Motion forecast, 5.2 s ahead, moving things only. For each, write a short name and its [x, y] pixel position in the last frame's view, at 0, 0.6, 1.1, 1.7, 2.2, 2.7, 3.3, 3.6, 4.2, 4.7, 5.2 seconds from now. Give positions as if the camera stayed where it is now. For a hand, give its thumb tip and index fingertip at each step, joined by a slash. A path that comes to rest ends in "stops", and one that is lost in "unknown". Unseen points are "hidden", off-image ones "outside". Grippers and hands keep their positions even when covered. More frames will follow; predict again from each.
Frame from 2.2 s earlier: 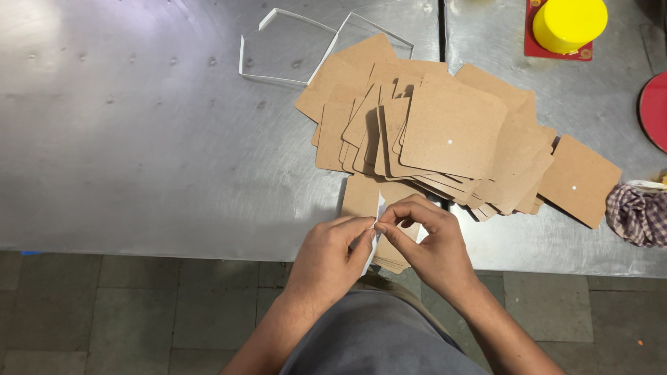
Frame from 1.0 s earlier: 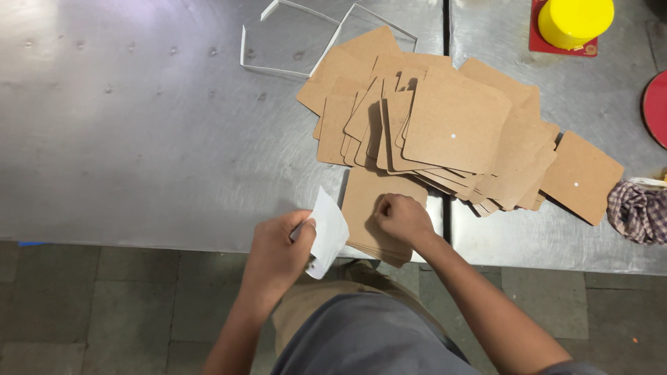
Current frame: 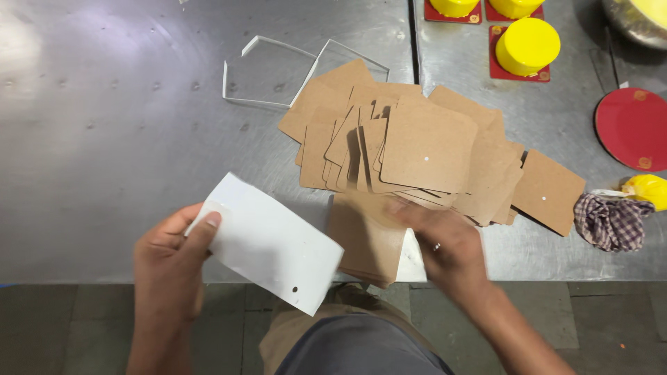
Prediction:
white sticker sheet: [267, 243] [359, 230] [374, 212] [363, 238] [308, 240] [289, 247] [279, 223] [352, 238] [363, 233] [357, 234] [307, 248]
brown square cake board: [377, 208] [415, 143] [415, 143] [415, 143] [415, 143] [415, 143] hidden hidden hidden hidden hidden
brown square cake board: [363, 243] [363, 243] [363, 243] [363, 243] [363, 243] [339, 247] [432, 135] [429, 146] stops
left hand: [216, 220]/[225, 204] [335, 230]/[343, 224] [365, 238]/[369, 223] [359, 234]/[365, 224] [293, 241]/[292, 231] [268, 248]/[270, 239] [272, 228]/[271, 215] [329, 234]/[331, 225] [358, 245]/[363, 230] [350, 239]/[355, 225] [297, 249]/[301, 239]
right hand: [418, 229]/[397, 210] [407, 197]/[403, 187] [380, 233]/[383, 222] [375, 233]/[380, 226] [370, 237]/[375, 234] [341, 285]/[318, 257] [417, 184]/[408, 162] [401, 194]/[400, 181] [370, 240]/[375, 227] [373, 241]/[379, 236] [366, 239]/[377, 236]

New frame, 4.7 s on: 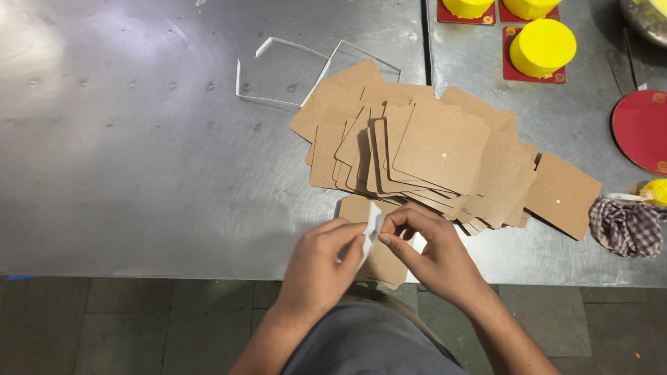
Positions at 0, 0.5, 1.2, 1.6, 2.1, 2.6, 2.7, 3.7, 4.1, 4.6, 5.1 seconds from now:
white sticker sheet: [368, 233] [317, 247] [253, 208] [330, 233] [371, 236] [373, 240] [373, 242] [290, 237] [281, 237] [262, 229] [313, 234]
brown square cake board: [375, 240] [375, 240] [361, 243] [437, 154] [436, 152] [436, 152] [436, 152] [436, 152] [436, 152] [436, 152] hidden
brown square cake board: hidden hidden [374, 239] [374, 239] [374, 239] [374, 239] [374, 239] [374, 239] [376, 248] [369, 257] [429, 145]
left hand: [361, 238]/[366, 225] [308, 248]/[311, 238] [228, 216]/[231, 206] [318, 233]/[323, 225] [364, 236]/[371, 231] [374, 240]/[377, 233] [374, 240]/[379, 234] [272, 236]/[278, 229] [259, 236]/[266, 227] [230, 229]/[235, 219] [300, 236]/[305, 226]
right hand: [383, 241]/[390, 236] [375, 240]/[386, 237] [408, 263]/[377, 240] [423, 193]/[419, 166] [383, 242]/[387, 231] [387, 239]/[395, 225] [387, 240]/[395, 227] [388, 236]/[384, 222] [388, 276]/[383, 240] [416, 263]/[398, 244] [425, 190]/[422, 170]

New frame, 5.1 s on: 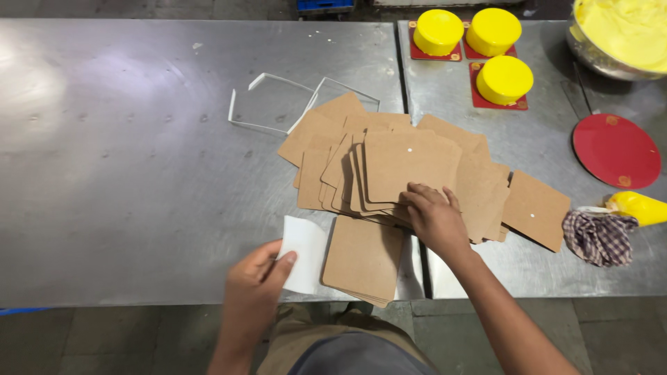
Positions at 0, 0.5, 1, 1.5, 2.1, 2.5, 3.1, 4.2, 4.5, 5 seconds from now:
white sticker sheet: [302, 254] [359, 250] [361, 260] [356, 266] [354, 277] [309, 281] [293, 280] [354, 261] [364, 245] [363, 257]
brown square cake board: [363, 257] [363, 257] [363, 257] [363, 257] [363, 257] [363, 257] [367, 260] [412, 169] stops
left hand: [290, 256]/[294, 247] [349, 258]/[357, 252] [359, 256]/[365, 251] [357, 258]/[361, 251] [339, 266]/[352, 260] [279, 270]/[292, 264] [267, 272]/[279, 265] [333, 259]/[345, 254] [352, 268]/[357, 266] [359, 266]/[360, 266]
right hand: [411, 210]/[406, 191] [378, 251]/[378, 238] [373, 254]/[374, 242] [376, 254]/[375, 243] [380, 249]/[379, 243] [365, 247]/[369, 245] [371, 312]/[359, 265] [407, 221]/[407, 205] [369, 269]/[370, 253] [370, 265]/[374, 258]

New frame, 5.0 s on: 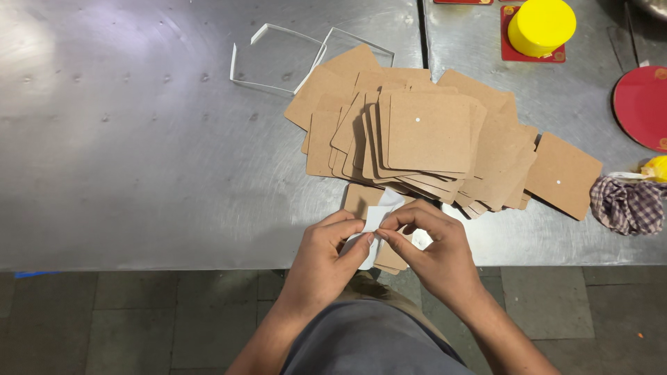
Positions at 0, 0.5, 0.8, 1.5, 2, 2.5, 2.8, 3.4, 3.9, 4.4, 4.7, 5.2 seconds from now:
white sticker sheet: [374, 226] [315, 231] [311, 239] [257, 207] [321, 224] [359, 226] [372, 221] [319, 237] [312, 248] [269, 219] [324, 238] [365, 233]
brown square cake board: [377, 227] [377, 227] [377, 227] [361, 245] [425, 122] [425, 125] [425, 125] [425, 125] [425, 125] hidden hidden hidden
brown square cake board: hidden hidden hidden [374, 225] [374, 225] [374, 225] [374, 225] [374, 225] [355, 241] [422, 122] [431, 123] [430, 122]
left hand: [371, 236]/[371, 236] [302, 234]/[302, 232] [307, 243]/[308, 241] [238, 214]/[242, 209] [307, 221]/[313, 216] [360, 225]/[363, 212] [369, 229]/[374, 214] [309, 231]/[312, 222] [297, 240]/[299, 231] [260, 216]/[263, 203] [310, 229]/[314, 231] [359, 233]/[363, 228]
right hand: [382, 235]/[386, 228] [381, 229]/[384, 226] [378, 226]/[394, 224] [414, 260]/[389, 243] [419, 175]/[416, 154] [378, 222]/[379, 210] [379, 224]/[384, 215] [375, 229]/[380, 229] [357, 273]/[337, 244] [426, 179]/[409, 154] [414, 175]/[410, 148] [380, 229]/[381, 215]

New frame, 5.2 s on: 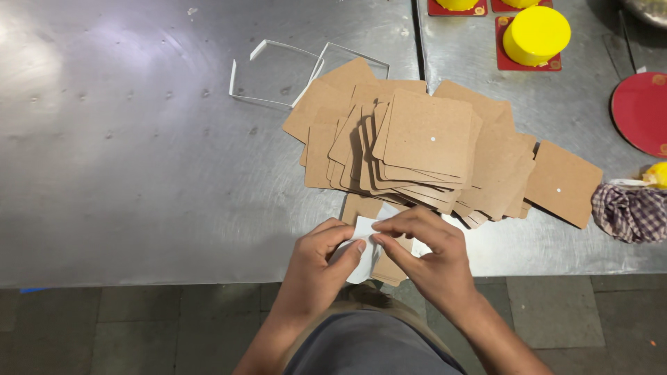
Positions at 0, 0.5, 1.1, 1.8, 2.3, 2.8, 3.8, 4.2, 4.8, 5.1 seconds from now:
white sticker sheet: [365, 245] [364, 238] [323, 255] [267, 231] [327, 235] [362, 236] [311, 260] [298, 246] [316, 239] [350, 252]
brown square cake board: [376, 239] [376, 239] [376, 239] [379, 220] [426, 140] [426, 140] [426, 140] [426, 140] hidden hidden
brown square cake board: hidden hidden hidden [372, 240] [372, 240] [372, 240] [372, 240] [361, 257] [427, 138] [429, 140]
left hand: [360, 245]/[363, 239] [366, 248]/[371, 238] [315, 255]/[318, 252] [246, 234]/[252, 228] [313, 229]/[316, 228] [368, 239]/[370, 227] [309, 252]/[310, 248] [278, 235]/[277, 229] [303, 231]/[308, 225] [345, 242]/[350, 233]
right hand: [380, 241]/[381, 227] [380, 244]/[386, 238] [381, 237]/[391, 237] [417, 250]/[398, 228] [412, 193]/[412, 170] [379, 235]/[379, 223] [373, 238]/[383, 222] [386, 289]/[353, 262] [412, 190]/[413, 161] [377, 237]/[377, 225]

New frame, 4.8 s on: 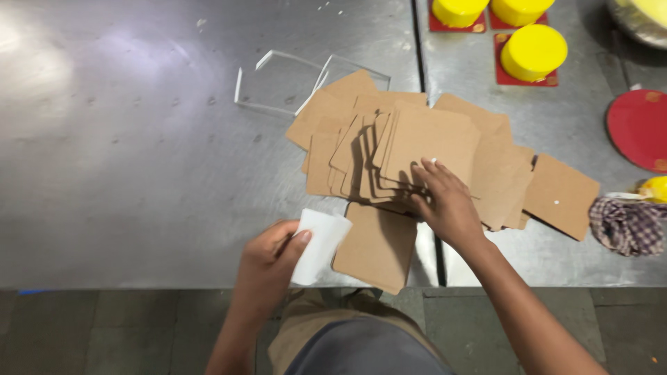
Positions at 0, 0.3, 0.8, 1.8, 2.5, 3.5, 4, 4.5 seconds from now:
white sticker sheet: [317, 246] [350, 259] [357, 255] [309, 264] [290, 252] [357, 245] [360, 248] [354, 264]
brown square cake board: [374, 246] [374, 246] [374, 246] [372, 245] [427, 150] stops
left hand: [304, 237]/[309, 232] [346, 248]/[351, 240] [364, 256]/[368, 245] [290, 249]/[298, 244] [281, 240]/[287, 231] [364, 257]/[366, 246] [362, 260]/[366, 252] [362, 263]/[367, 258]
right hand: [412, 199]/[413, 171] [378, 245]/[377, 233] [373, 252]/[376, 245] [372, 288]/[354, 253] [425, 193]/[412, 170] [378, 252]/[378, 240] [379, 259]/[383, 253] [379, 266]/[383, 258]

